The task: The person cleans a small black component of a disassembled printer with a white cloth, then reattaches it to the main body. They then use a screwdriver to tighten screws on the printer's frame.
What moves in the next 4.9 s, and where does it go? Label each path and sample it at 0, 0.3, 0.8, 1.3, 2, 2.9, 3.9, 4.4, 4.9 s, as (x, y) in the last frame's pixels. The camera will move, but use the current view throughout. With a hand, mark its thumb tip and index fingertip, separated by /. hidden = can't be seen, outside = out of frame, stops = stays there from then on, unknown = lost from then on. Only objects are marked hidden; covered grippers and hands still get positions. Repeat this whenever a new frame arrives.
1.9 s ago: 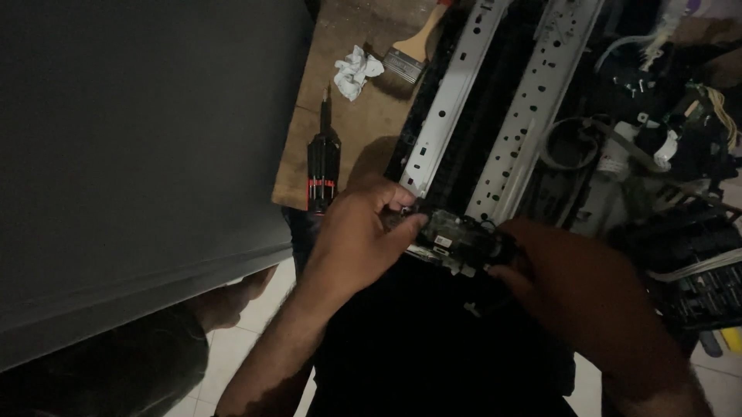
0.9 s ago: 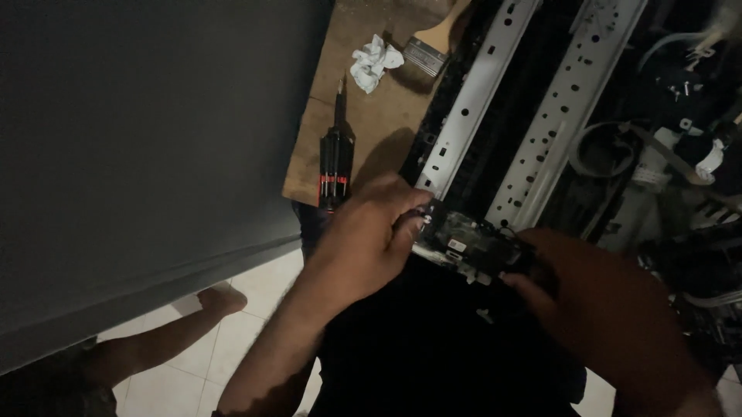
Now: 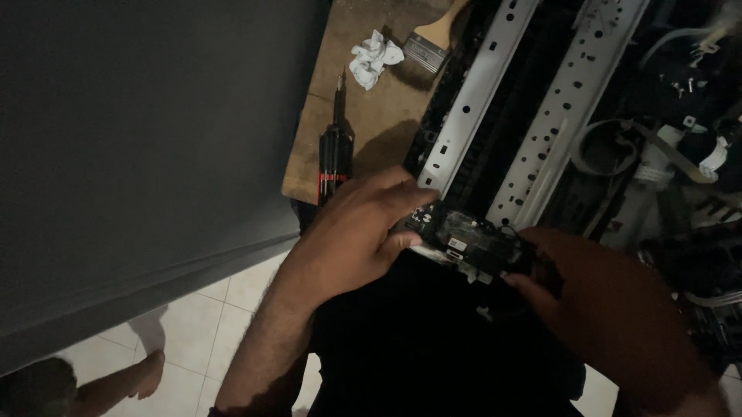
small black printer carriage: (471, 243) (471, 244) (475, 237) (488, 211) stops
thin black drive belt: hidden hidden hidden hidden (548, 209) (576, 130) (595, 108) (589, 106) (582, 113)
left hand: (418, 242)/(438, 193) (409, 240)/(438, 194) (414, 234)/(437, 187) (432, 223)/(441, 179) (495, 324)/(478, 355) (500, 302)/(495, 333) (481, 284)/(477, 280) (481, 283)/(472, 287) (487, 279)/(475, 289)
right hand: (511, 284)/(520, 236) (513, 284)/(515, 257) (516, 272)/(510, 239) (538, 248)/(540, 217) (650, 90)/(708, 216) outside unknown

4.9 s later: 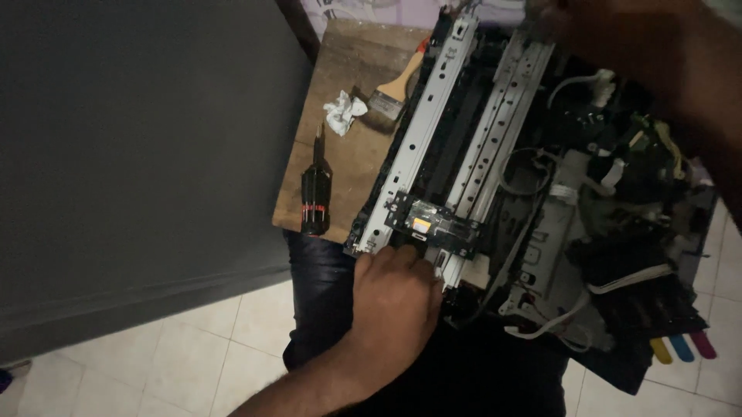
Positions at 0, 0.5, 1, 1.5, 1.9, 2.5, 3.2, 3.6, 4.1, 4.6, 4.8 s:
left hand: (432, 282)/(422, 291) (419, 287)/(423, 287) (429, 277)/(422, 282) (422, 278)/(422, 285) (426, 275)/(428, 279) (435, 277)/(426, 274) (440, 268)/(422, 282) (440, 268)/(423, 283) (450, 264)/(421, 285) (448, 269)/(422, 286) (456, 262)/(420, 284)
right hand: (582, 21)/(573, 22) (524, 34)/(526, 31) (530, 16)/(528, 21) (522, 47)/(518, 54) (525, 22)/(519, 33) (522, 36)/(533, 32) (526, 43)/(532, 33) (531, 40)/(533, 32) (536, 31)/(552, 41) (533, 33)/(545, 35) (520, 37)/(538, 31)

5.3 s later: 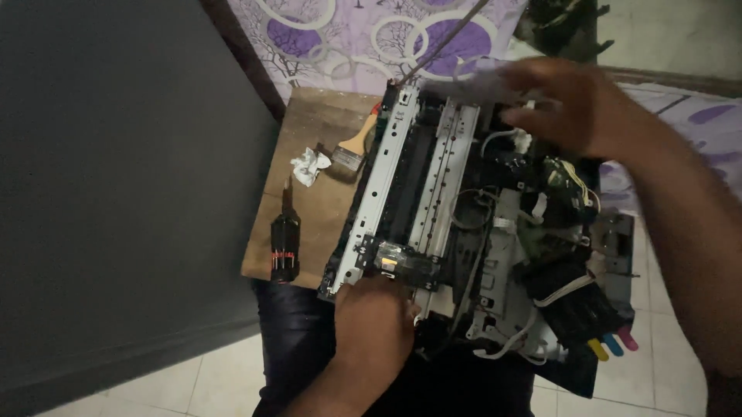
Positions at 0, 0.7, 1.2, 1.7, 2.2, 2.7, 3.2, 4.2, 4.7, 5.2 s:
small black printer carriage: (401, 263) (401, 263) (401, 263) (401, 264) (419, 200) (444, 129) (452, 118) (413, 262) (407, 303) (387, 299)
left hand: (411, 310)/(401, 303) (333, 269)/(328, 239) (331, 259)/(327, 234) (369, 272)/(378, 249) (374, 195)/(396, 185) (412, 117)/(418, 121) (421, 101)/(432, 99) (366, 265)/(394, 255) (362, 300)/(379, 298) (405, 394)/(394, 382)
right hand: (508, 120)/(502, 75) (700, 291)/(698, 273) (641, 281)/(619, 264) (651, 284)/(608, 267) (658, 286)/(610, 267) (656, 284)/(604, 266) (652, 288)/(598, 268) (662, 298)/(599, 270) (661, 298)/(600, 271) (699, 333)/(715, 323)

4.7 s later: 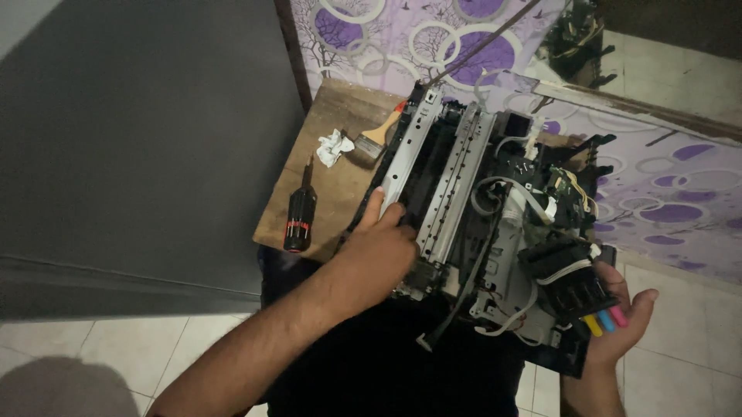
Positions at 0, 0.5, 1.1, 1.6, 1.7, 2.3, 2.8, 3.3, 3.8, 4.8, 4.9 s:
small black printer carriage: (420, 276) (403, 266) stops
gray ribbon cable with connector: (472, 278) (472, 278) (460, 283) (461, 261) (462, 262) (468, 264) (474, 255) (476, 248) (480, 253) (440, 304) (440, 303)
left hand: (378, 267)/(393, 267) (411, 356)/(400, 346) (421, 341)/(413, 346) (410, 271)/(421, 260) (415, 269)/(427, 245) (429, 251)/(434, 239) (429, 259)/(425, 259) (435, 286)/(420, 290) (425, 271)/(422, 271) (419, 265)/(423, 268) (420, 267)/(422, 265)
right hand: (653, 292)/(599, 267) (685, 327)/(699, 317) (456, 367)/(450, 322) (437, 339)/(439, 311) (444, 332)/(450, 306) (440, 320)/(445, 286) (458, 292)/(453, 265) (453, 308)/(450, 273) (431, 340)/(435, 293) (423, 328)/(441, 268) (422, 328)/(440, 268)

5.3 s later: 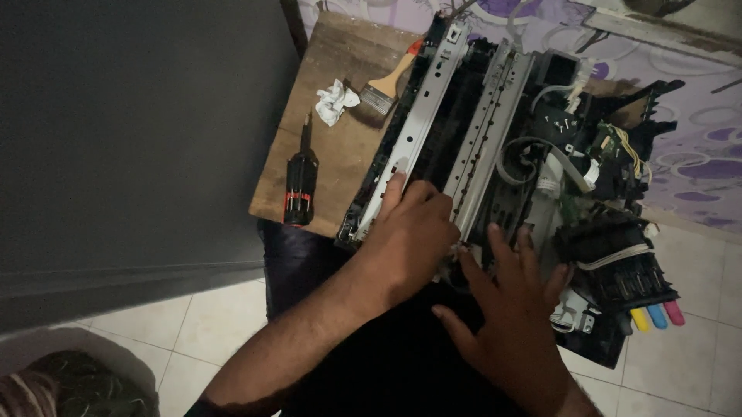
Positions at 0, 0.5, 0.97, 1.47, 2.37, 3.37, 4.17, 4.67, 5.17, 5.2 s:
gray ribbon cable with connector: (459, 287) (458, 288) (477, 276) stops
left hand: (436, 241)/(443, 246) (452, 246)/(447, 234) (384, 222)/(384, 196) (352, 201)/(354, 174) (348, 210)/(352, 191) (430, 303)/(433, 289) (440, 245)/(450, 190) (453, 237)/(455, 188) (444, 258)/(437, 156) (444, 258)/(437, 155)
right hand: (438, 315)/(460, 247) (426, 312)/(457, 252) (476, 351)/(496, 294) (663, 288)/(685, 255) (554, 257)/(547, 249) (424, 322)/(447, 320) (451, 250)/(450, 235) (457, 240)/(454, 235) (465, 238)/(460, 229) (465, 238)/(459, 228)

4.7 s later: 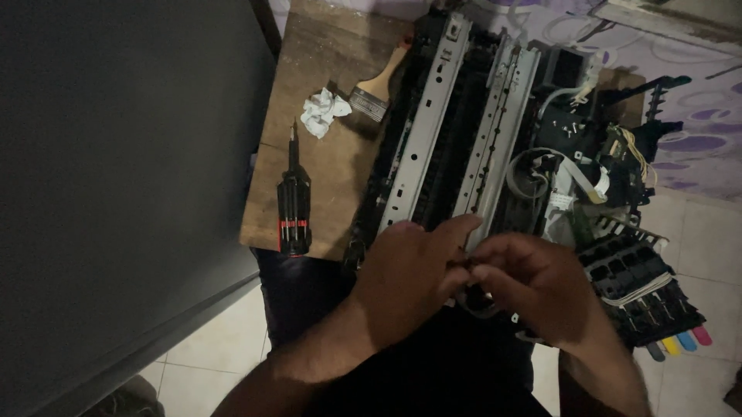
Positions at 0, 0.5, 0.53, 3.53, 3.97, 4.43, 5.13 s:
wooden paintbrush with red tip: (376, 88) (376, 88) (376, 88) (352, 44) (308, 69) (310, 69) (320, 78)
left hand: (478, 276)/(478, 223) (464, 288)/(459, 193) (463, 288)/(459, 192) (330, 71)/(347, 38) (293, 89)/(297, 80) (296, 78)/(289, 70) (415, 181)/(395, 168)
right hand: (478, 273)/(474, 265) (481, 263)/(474, 251) (481, 263)/(473, 251) (657, 264)/(655, 265) (669, 248)/(654, 263) (681, 251)/(699, 217) (577, 344)/(599, 303)

